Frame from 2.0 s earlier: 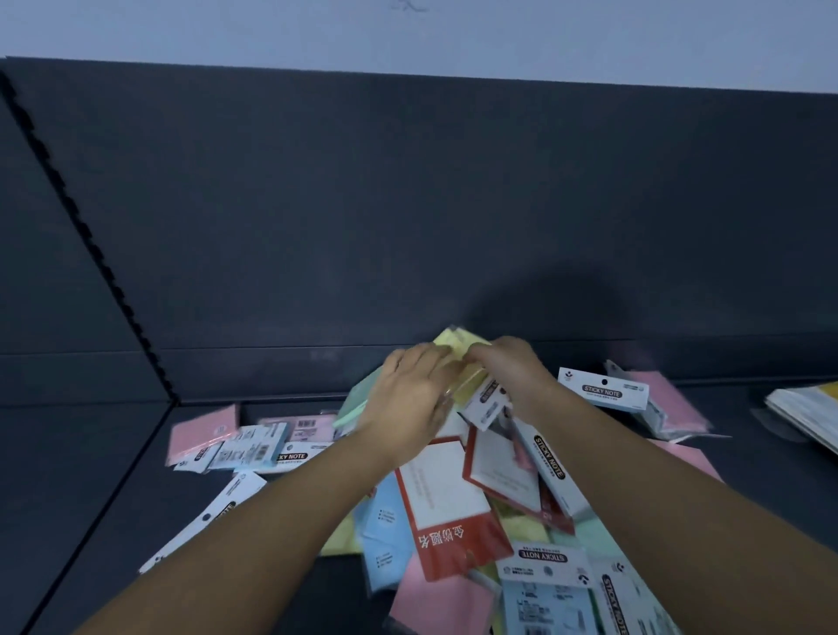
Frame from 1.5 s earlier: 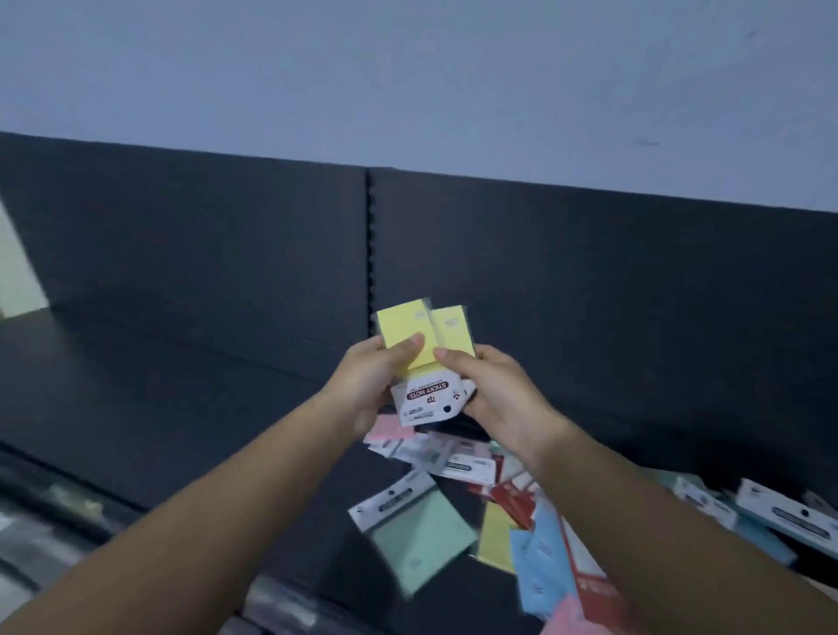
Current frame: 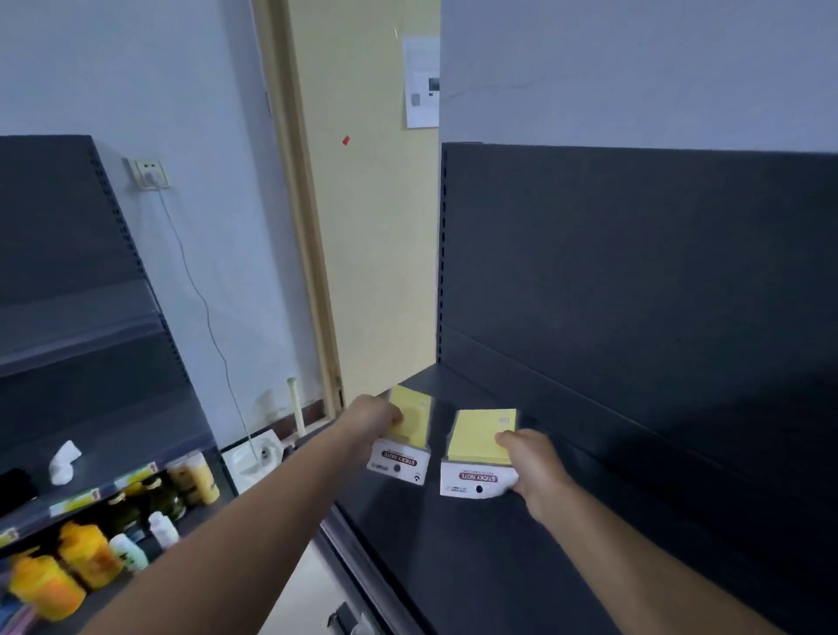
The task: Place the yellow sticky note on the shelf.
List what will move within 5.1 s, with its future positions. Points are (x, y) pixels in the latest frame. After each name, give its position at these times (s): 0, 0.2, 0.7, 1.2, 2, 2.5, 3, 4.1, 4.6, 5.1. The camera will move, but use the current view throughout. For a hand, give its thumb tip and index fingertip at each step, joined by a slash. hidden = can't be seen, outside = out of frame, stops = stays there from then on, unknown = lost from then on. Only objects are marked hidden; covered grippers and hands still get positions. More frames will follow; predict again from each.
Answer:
narrow yellow sticky note pack: (405, 432) (409, 404) (435, 365) (439, 397) hidden hidden hidden hidden (439, 394) (439, 394)
wide yellow sticky note pack: (479, 449) (465, 429) (449, 408) (455, 405) hidden hidden hidden hidden (464, 401) (464, 401)
left hand: (393, 420)/(394, 416) (408, 389)/(405, 381) (431, 355)/(428, 347) (441, 383)/(435, 378) unknown
right hand: (498, 442)/(492, 443) (477, 428)/(471, 425) (456, 411)/(453, 407) (455, 399)/(470, 393) unknown

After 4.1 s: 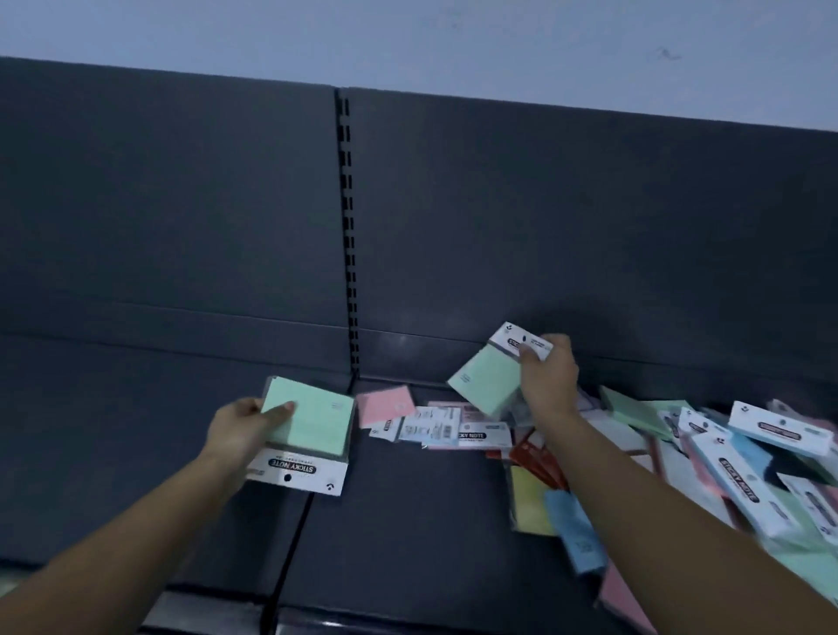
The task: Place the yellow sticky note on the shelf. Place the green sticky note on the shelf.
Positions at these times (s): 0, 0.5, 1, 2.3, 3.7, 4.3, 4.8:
wide green sticky note pack: (304, 433) outside outside outside hidden hidden hidden
narrow green sticky note pack: (498, 371) (110, 388) outside outside hidden hidden hidden
left hand: (295, 407)/(288, 417) outside outside outside (200, 484)/(224, 485) (485, 496)/(506, 499) (579, 473)/(597, 458)
right hand: (527, 344)/(536, 341) (121, 389)/(124, 386) outside outside outside outside (621, 612)/(652, 537)

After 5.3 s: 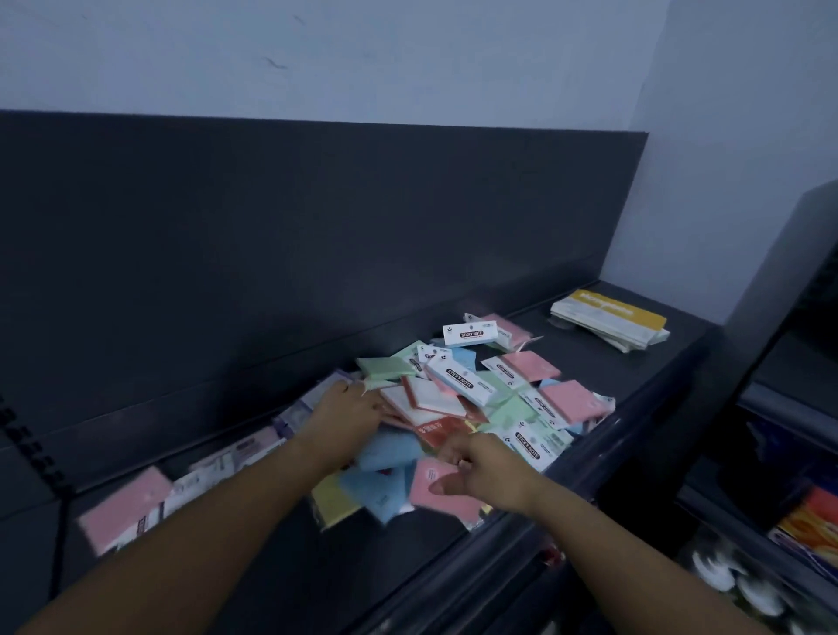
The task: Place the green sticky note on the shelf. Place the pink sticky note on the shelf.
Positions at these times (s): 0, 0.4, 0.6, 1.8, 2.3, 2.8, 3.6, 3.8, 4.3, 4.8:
large pink sticky note pack: hidden (304, 389) (157, 439) hidden outside outside outside outside stops
small pink sticky note pack: (443, 488) (398, 410) (306, 438) outside outside outside outside outside stops
left hand: (367, 421)/(385, 399) (274, 387)/(275, 405) (114, 458)/(117, 467) unknown
right hand: (429, 487)/(442, 472) (399, 389)/(395, 394) (304, 418)/(301, 425) outside outside outside unknown

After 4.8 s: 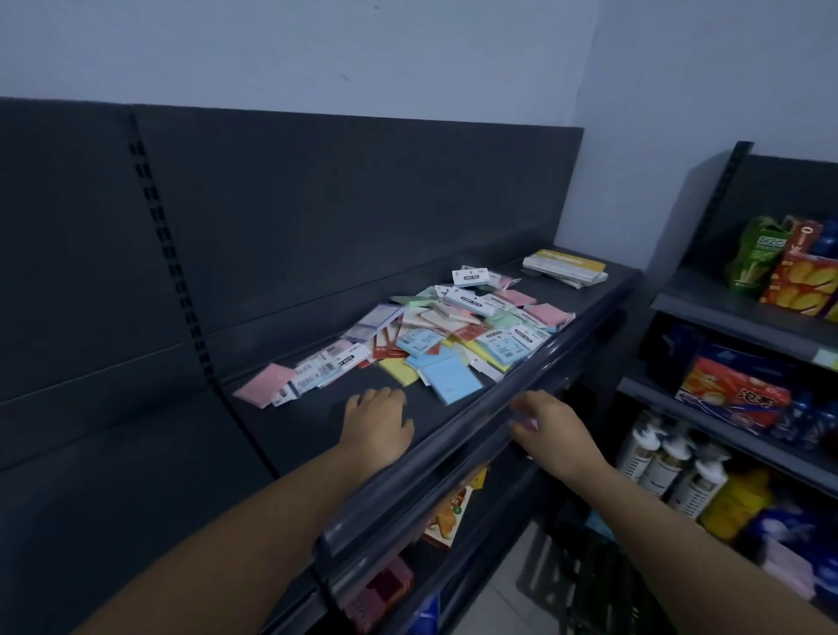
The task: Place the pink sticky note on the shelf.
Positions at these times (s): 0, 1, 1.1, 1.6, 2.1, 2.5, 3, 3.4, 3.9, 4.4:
small blue sticky note pack: (432, 360) (436, 354) (434, 353) (338, 375) (31, 600) outside outside outside outside outside
large blue sticky note pack: (452, 380) (454, 378) (455, 374) (401, 379) (170, 522) outside outside outside outside outside
left hand: (411, 412)/(404, 394) (437, 358)/(415, 358) (427, 360)/(417, 355) (334, 393)/(327, 385) outside/(17, 618) outside outside outside outside outside
right hand: (510, 421)/(506, 404) (442, 372)/(460, 346) (444, 367)/(455, 342) (409, 362)/(404, 367) (180, 501)/(186, 503) outside outside outside outside (121, 470)/(146, 458)

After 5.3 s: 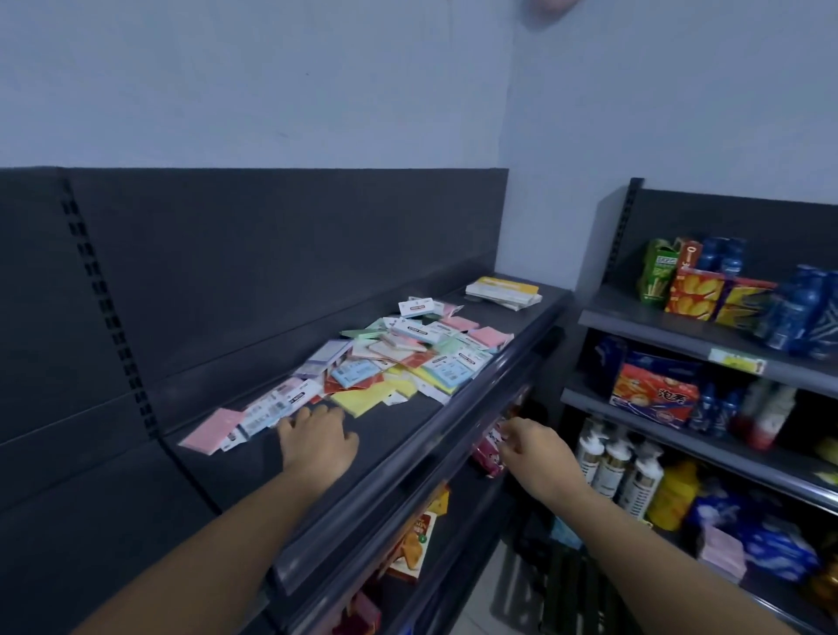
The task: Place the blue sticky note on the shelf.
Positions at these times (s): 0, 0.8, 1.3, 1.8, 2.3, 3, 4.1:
purple-bordered sticky note pack: (326, 355) (326, 355) (331, 354) (304, 353) (277, 383) (271, 374) (162, 402)
purple-bordered sticky note packs: hidden hidden hidden (353, 329) (335, 339) (333, 323) (232, 405)
left hand: (348, 422)/(341, 408) (345, 355)/(335, 353) (337, 356)/(329, 353) (304, 346)/(306, 345) (293, 384)/(292, 375) (282, 365)/(278, 353) (180, 394)/(147, 376)
right hand: (501, 438)/(501, 434) (473, 353)/(471, 351) (444, 319)/(437, 319) (354, 347)/(339, 345) (345, 345)/(343, 348) (328, 310)/(343, 312) (222, 376)/(211, 377)

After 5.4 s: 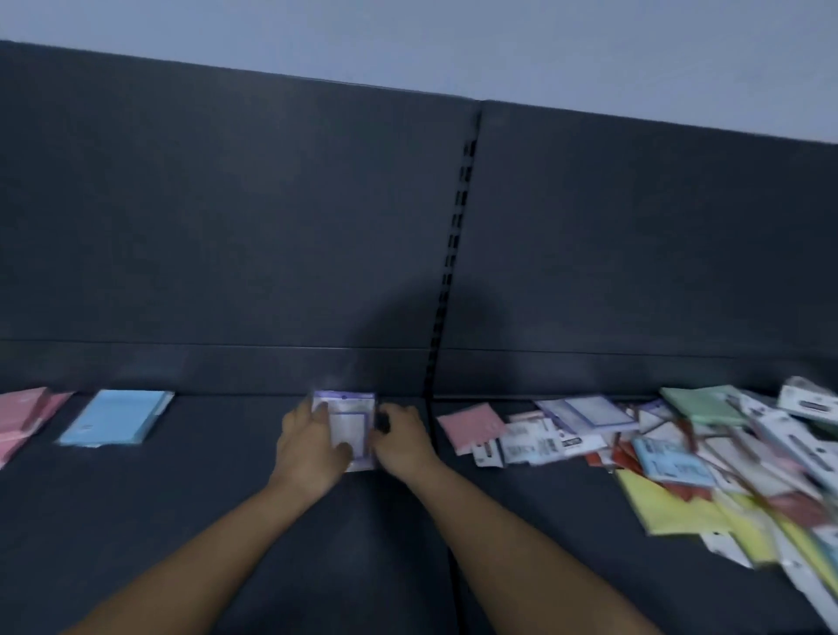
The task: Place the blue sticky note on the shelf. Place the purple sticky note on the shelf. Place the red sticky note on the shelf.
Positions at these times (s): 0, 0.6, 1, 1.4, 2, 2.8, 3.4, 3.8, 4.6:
red-bordered sticky note pack: (775, 461) (775, 461) (775, 461) (762, 452) (604, 382) (131, 521) (214, 421) (221, 437) (209, 443)
red-bordered sticky note pack: (777, 477) (777, 477) (777, 477) (802, 476) (657, 403) (280, 452) (245, 416) (222, 431) (213, 439)
left hand: (343, 438)/(330, 405) (620, 467)/(630, 468) (725, 452)/(703, 444) (776, 429)/(769, 435) (586, 400)/(587, 387) (95, 555)/(89, 559) (207, 439)/(212, 436) (193, 446)/(195, 448) (524, 525)/(518, 474)
right hand: (376, 430)/(374, 414) (723, 493)/(706, 469) (773, 540)/(776, 497) (823, 515)/(798, 473) (673, 396)/(690, 356) (321, 436)/(304, 436) (261, 416)/(274, 401) (243, 427)/(266, 409) (640, 600)/(633, 567)

